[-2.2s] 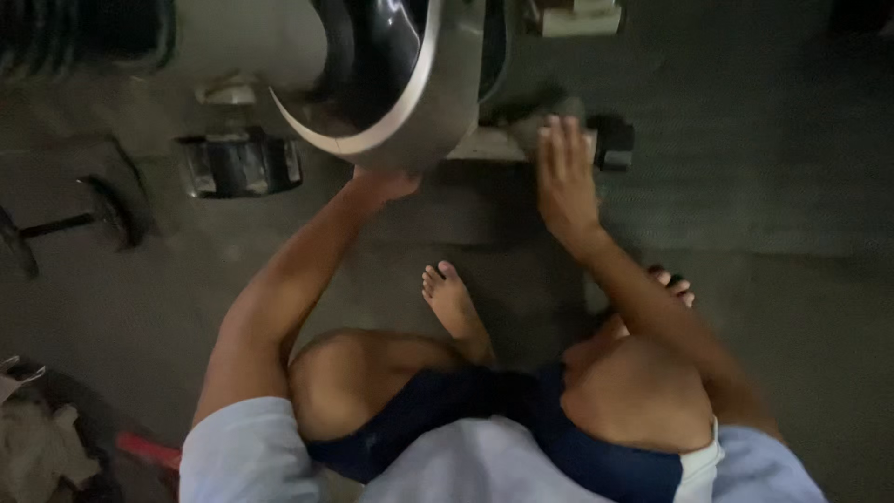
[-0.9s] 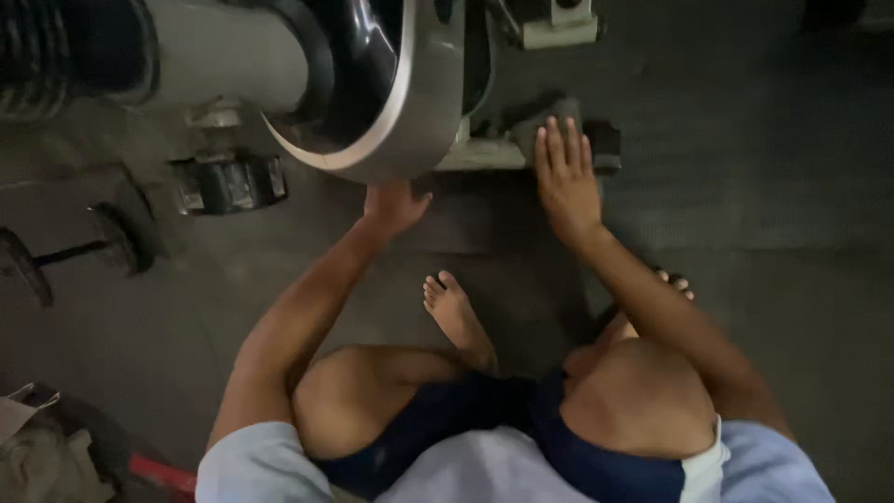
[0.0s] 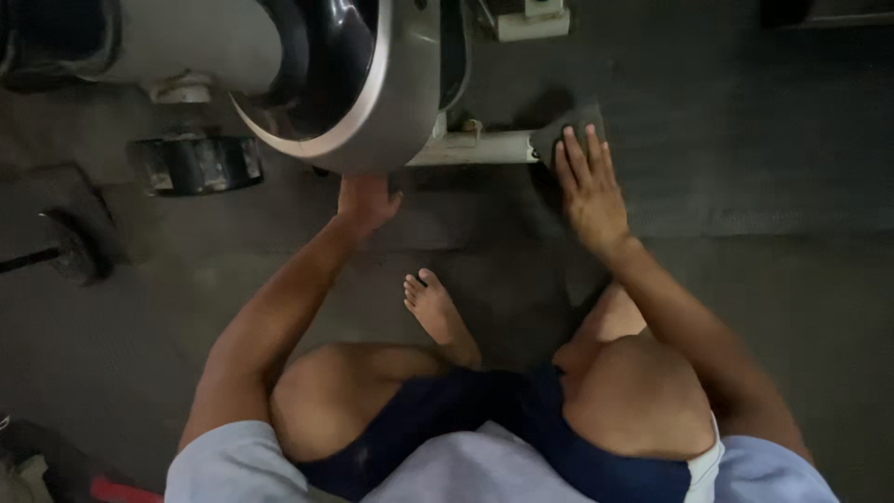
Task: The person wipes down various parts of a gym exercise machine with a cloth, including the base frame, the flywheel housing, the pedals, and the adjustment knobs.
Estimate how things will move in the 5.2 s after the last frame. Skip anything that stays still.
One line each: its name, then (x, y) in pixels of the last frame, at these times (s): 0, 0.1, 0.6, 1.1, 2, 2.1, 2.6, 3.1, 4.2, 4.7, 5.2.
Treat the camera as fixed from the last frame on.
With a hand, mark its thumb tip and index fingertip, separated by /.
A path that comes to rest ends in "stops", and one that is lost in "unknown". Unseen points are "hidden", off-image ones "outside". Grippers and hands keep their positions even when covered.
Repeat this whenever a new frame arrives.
gray cleaning cloth: (567, 136) (569, 125) (563, 148) (531, 126) (497, 154) (503, 132) outside outside outside hidden hidden
left hand: (397, 192)/(381, 186) (399, 191)/(383, 190) (398, 192)/(378, 175) (400, 193)/(384, 173) (288, 122)/(255, 86) (84, 88)/(32, 52) outside unknown
right hand: (572, 177)/(559, 136) (574, 169)/(562, 128) (567, 183)/(558, 147) (523, 166)/(510, 134) (524, 181)/(494, 158) (538, 158)/(509, 107) (204, 77)/outside (240, 92)/outside unknown

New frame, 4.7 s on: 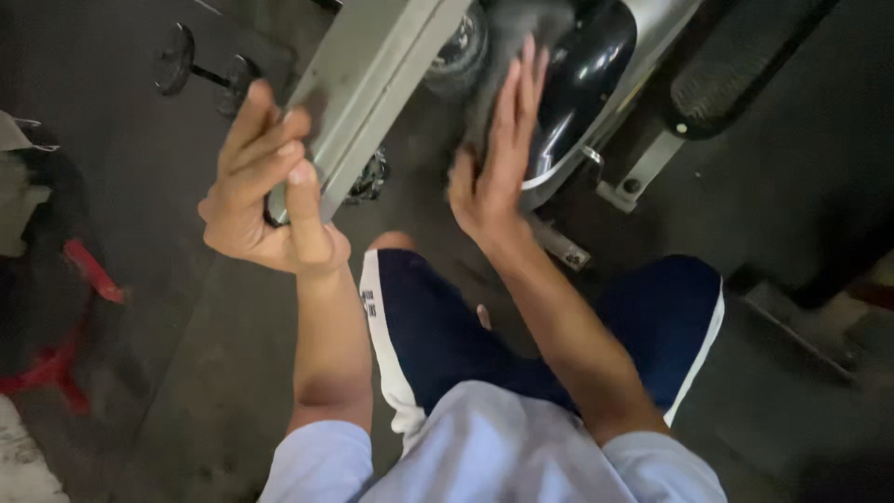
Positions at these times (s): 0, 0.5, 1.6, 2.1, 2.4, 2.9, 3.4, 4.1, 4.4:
gray cleaning cloth: (506, 63) (496, 68) (496, 78) (520, 107) (525, 134) (500, 174) (466, 175) (477, 180) (483, 177)
left hand: (301, 163)/(296, 143) (297, 175)/(294, 156) (294, 174)/(302, 158) (288, 169)/(301, 149) (301, 178)/(308, 162) (287, 182)/(291, 159) (272, 174)/(290, 156) (288, 163)/(305, 147) (265, 181)/(286, 165)
right hand: (479, 129)/(528, 70) (481, 126)/(513, 76) (464, 140)/(513, 89) (491, 152)/(523, 109) (502, 182)/(531, 146) (504, 210)/(512, 176) (487, 195)/(455, 174) (486, 209)/(492, 178) (470, 210)/(510, 175)

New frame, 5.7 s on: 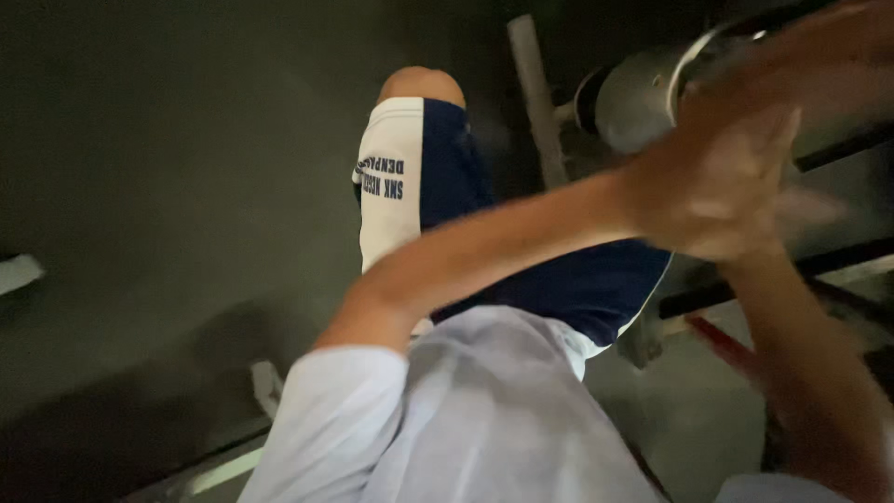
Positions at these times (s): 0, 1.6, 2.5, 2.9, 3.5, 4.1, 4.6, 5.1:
gray cleaning cloth: hidden (665, 454) (662, 235) (675, 209) (674, 239) (630, 192) (620, 185) (629, 137)
left hand: (832, 244)/(859, 141) (596, 237)/(651, 173) (606, 216)/(633, 116) (620, 192)/(646, 93) (604, 196)/(639, 92) (592, 196)/(636, 109) (585, 181)/(636, 101) (587, 199)/(638, 105)
right hand: (688, 141)/(670, 117) (644, 448)/outside (728, 221)/(757, 211) (666, 219)/(732, 203) (632, 246)/(674, 253) (598, 203)/(609, 179) (592, 205)/(588, 181) (592, 164)/(598, 137)

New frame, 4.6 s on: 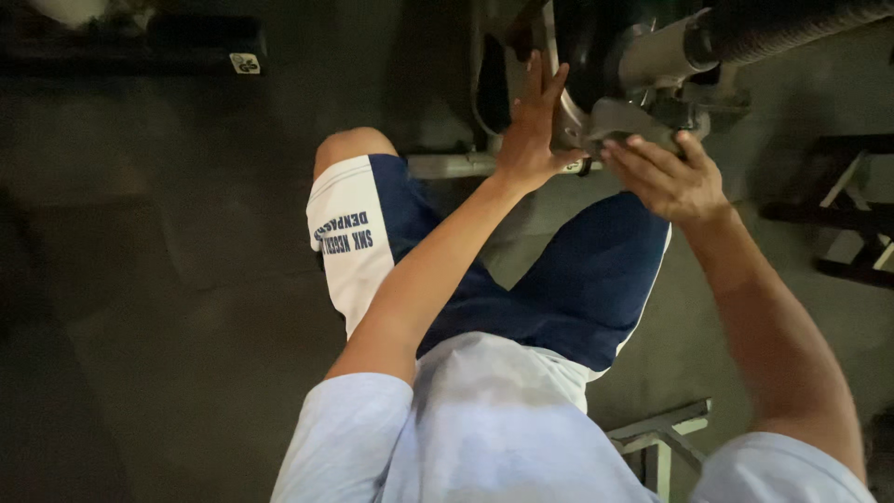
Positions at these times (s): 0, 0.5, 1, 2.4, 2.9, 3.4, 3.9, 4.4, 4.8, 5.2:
gray cleaning cloth: (629, 126) (656, 98) (651, 36) outside outside outside outside (645, 20) (641, 35) (610, 116)
left hand: (602, 152)/(566, 62) (596, 158)/(564, 61) (578, 170)/(564, 64) (584, 166)/(563, 69) (582, 165)/(562, 63) (582, 163)/(564, 64) (574, 171)/(564, 64) (577, 164)/(567, 67) (577, 160)/(561, 63) (559, 154)/(558, 61)
right hand: (622, 160)/(600, 149) (649, 145)/(625, 123) (637, 97)/(627, 63) (746, 57)/outside (713, 46)/outside (754, 40)/outside (645, 104)/(655, 39) (609, 72)/(611, 27) (598, 83)/(607, 37) (623, 165)/(607, 132)

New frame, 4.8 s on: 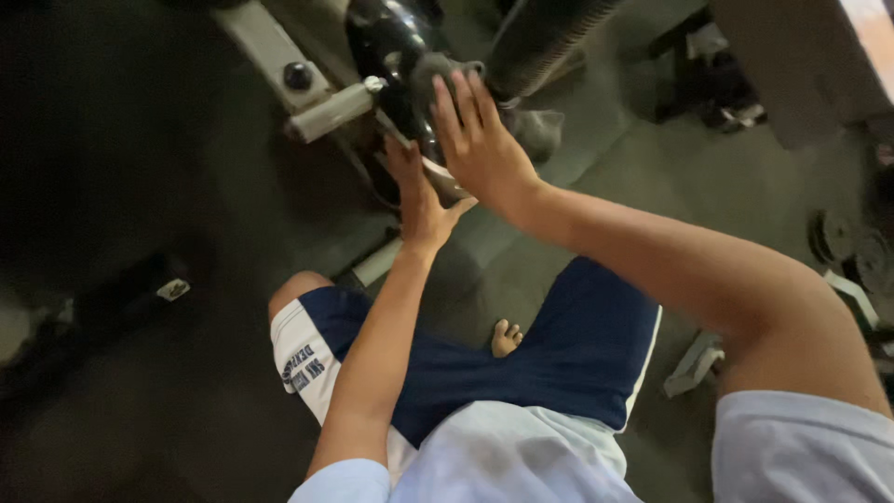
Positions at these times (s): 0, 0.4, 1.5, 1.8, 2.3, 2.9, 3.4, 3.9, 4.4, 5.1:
gray cleaning cloth: (454, 95) (470, 169) (529, 154) (519, 164) (521, 72) (532, 15) (466, 31) (487, 12) (439, 90) (431, 127)
left hand: (479, 194)/(414, 141) (462, 199)/(410, 143) (474, 188)/(413, 135) (473, 191)/(415, 139) (470, 191)/(414, 138) (473, 193)/(418, 141) (473, 195)/(412, 141) (477, 201)/(412, 142) (476, 200)/(389, 148) (458, 190)/(397, 145)
right hand: (449, 143)/(431, 111) (506, 194)/(476, 182) (552, 174)/(531, 132) (551, 175)/(532, 137) (555, 117)/(505, 92) (537, 22)/outside (485, 58)/(458, 29) (503, 42)/outside (439, 117)/(423, 89) (443, 171)/(423, 144)

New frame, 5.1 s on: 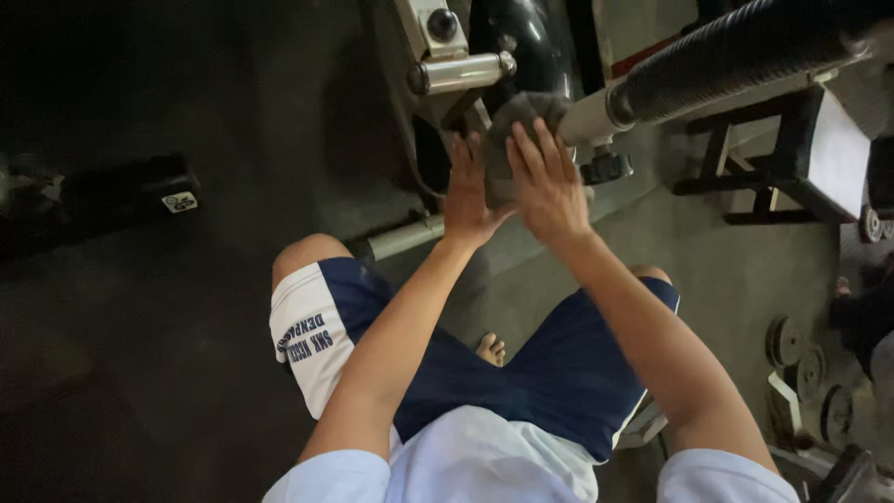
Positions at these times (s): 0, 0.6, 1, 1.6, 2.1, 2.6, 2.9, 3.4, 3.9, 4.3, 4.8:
gray cleaning cloth: (522, 133) (507, 154) (478, 136) (472, 165) (487, 197) (517, 199) (526, 158) (491, 118) (485, 125) (513, 107) (485, 132)
left hand: (515, 202)/(475, 138) (513, 221)/(447, 162) (510, 218)/(448, 167) (498, 220)/(444, 174) (473, 220)/(448, 172) (492, 222)/(446, 171) (513, 230)/(443, 172) (511, 216)/(441, 175) (519, 218)/(451, 165) (516, 217)/(445, 164) (512, 217)/(447, 167)
right hand: (516, 178)/(508, 146) (509, 193)/(493, 164) (476, 172)/(460, 153) (471, 208)/(454, 178) (502, 214)/(477, 198) (526, 217)/(498, 206) (533, 194)/(501, 179) (483, 150)/(471, 119) (483, 165)/(468, 129) (479, 117)/(498, 79) (492, 156)/(479, 124)

